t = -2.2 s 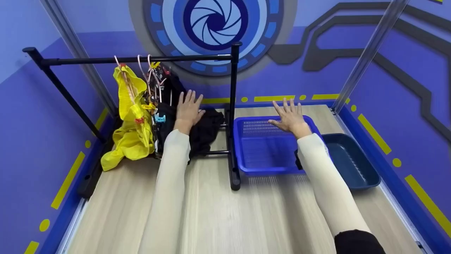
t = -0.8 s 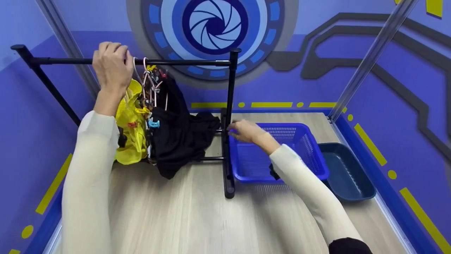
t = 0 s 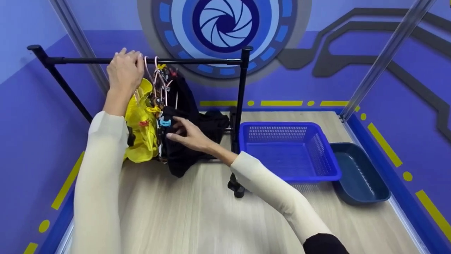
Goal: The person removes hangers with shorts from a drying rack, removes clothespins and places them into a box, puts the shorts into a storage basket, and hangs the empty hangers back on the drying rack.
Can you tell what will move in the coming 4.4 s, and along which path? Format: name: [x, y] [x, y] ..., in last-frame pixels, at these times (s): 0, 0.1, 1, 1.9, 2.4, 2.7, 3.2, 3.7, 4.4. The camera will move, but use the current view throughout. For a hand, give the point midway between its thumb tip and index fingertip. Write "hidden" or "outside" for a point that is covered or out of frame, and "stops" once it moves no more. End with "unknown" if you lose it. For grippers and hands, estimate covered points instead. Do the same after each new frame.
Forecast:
black garment: [190, 131] [190, 130] [192, 132] [201, 134] [218, 133] [232, 138] [241, 134] [253, 117] [284, 132]
pink wire hanger: [164, 85] [164, 84] [172, 83] [183, 84] [201, 85] [209, 90] [230, 84] [261, 54] [296, 79]
light blue clothespin: [165, 123] [165, 123] [189, 118] [212, 111] [236, 107] [252, 103] [278, 95] [312, 62] [338, 82]
red clothespin: [173, 73] [173, 73] hidden hidden [177, 73] [177, 81] [182, 80] [199, 58] [238, 87]
left hand: [144, 57] [144, 57] [144, 58] [143, 58] [158, 67] [176, 89] [187, 93] [204, 71] [242, 99]
right hand: [175, 130] [173, 130] [188, 127] [208, 121] [234, 119] [250, 114] [275, 105] [308, 70] [333, 89]

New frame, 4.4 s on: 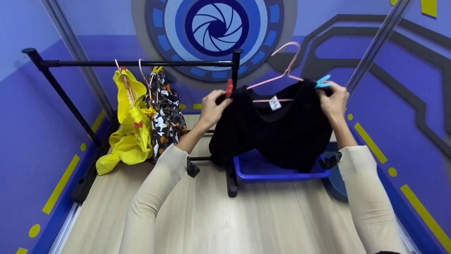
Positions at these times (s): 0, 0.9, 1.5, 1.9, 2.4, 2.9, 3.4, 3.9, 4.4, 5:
black garment: [273, 128] [265, 150] [265, 152] stops
pink wire hanger: [285, 80] [261, 120] [262, 127] [261, 127] [261, 127] [264, 136] [263, 135] [262, 133] [261, 130] [258, 129]
light blue clothespin: [323, 82] [290, 126] [288, 134] [287, 134] [287, 133] [306, 127] [336, 133] [341, 156] [345, 180] [345, 180]
red clothespin: [230, 88] [218, 125] [219, 132] [218, 134] [218, 135] [218, 137] [218, 137] [218, 137] [217, 136] [219, 132]
left hand: [233, 100] [217, 133] [219, 141] stops
right hand: [319, 89] [290, 131] [291, 133] [291, 131] [293, 130] [312, 125] [338, 134] [349, 174] [350, 170] [299, 147]

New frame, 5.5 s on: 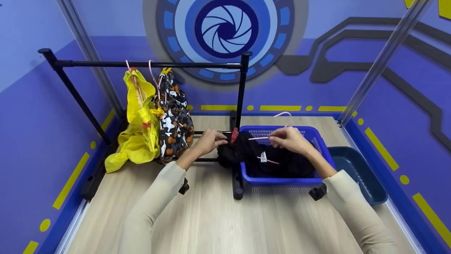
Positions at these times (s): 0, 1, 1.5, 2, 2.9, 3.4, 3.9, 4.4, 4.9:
pink wire hanger: [271, 138] [279, 141] [281, 142] [280, 142] [275, 142] stops
red clothespin: [234, 135] [234, 144] [237, 141] [239, 139] [281, 131] [326, 131] [343, 166] hidden hidden
right hand: [271, 142] [236, 147] [238, 144] [243, 139] [281, 132] [326, 133] [343, 167] [349, 178] [338, 148]

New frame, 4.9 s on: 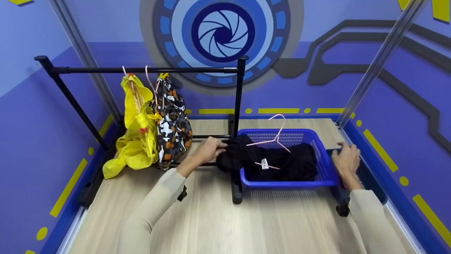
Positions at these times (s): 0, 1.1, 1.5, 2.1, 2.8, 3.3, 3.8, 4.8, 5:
pink wire hanger: [274, 143] [281, 151] [274, 142] [279, 140] [268, 139] [271, 140] [272, 137] [285, 128] [289, 126]
left hand: [230, 150] [249, 153] [242, 149] [244, 147] [243, 149] [246, 149] [247, 146] [254, 137] [254, 135]
right hand: [337, 150] [296, 162] [303, 150] [310, 153] [316, 149] [316, 148] unknown

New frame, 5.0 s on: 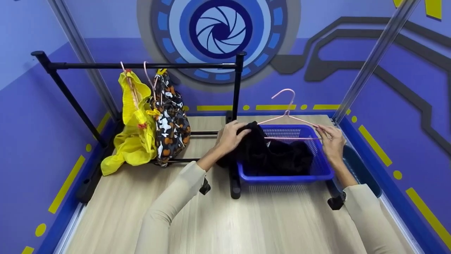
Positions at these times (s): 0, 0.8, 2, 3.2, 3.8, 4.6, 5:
pink wire hanger: [287, 122] [316, 119] [305, 120] [222, 83] [211, 96] [207, 95] [204, 91]
left hand: [252, 130] [244, 125] [197, 95] [161, 72] stops
right hand: [320, 130] [356, 130] [355, 124] [258, 104] [242, 126] [234, 132] [225, 127]

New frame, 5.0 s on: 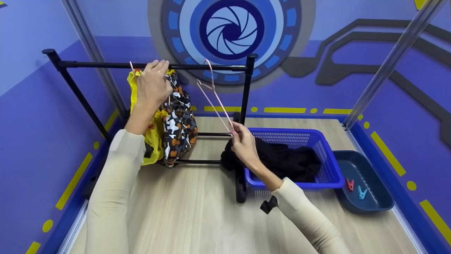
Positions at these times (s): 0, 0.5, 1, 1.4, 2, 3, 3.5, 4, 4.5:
black garment: [275, 161] [275, 161] [275, 161] [275, 161] [275, 161] [280, 158] [292, 153] [297, 138] [300, 119]
pink wire hanger: [213, 93] [197, 99] [206, 97] [199, 97] stops
left hand: [170, 73] [170, 73] [169, 73] [186, 78] [264, 149] [264, 169] [263, 136] [269, 91] [292, 61]
right hand: [233, 130] [213, 138] [219, 140] [268, 135] [285, 148] [312, 143] [332, 133] [339, 109] [353, 88]

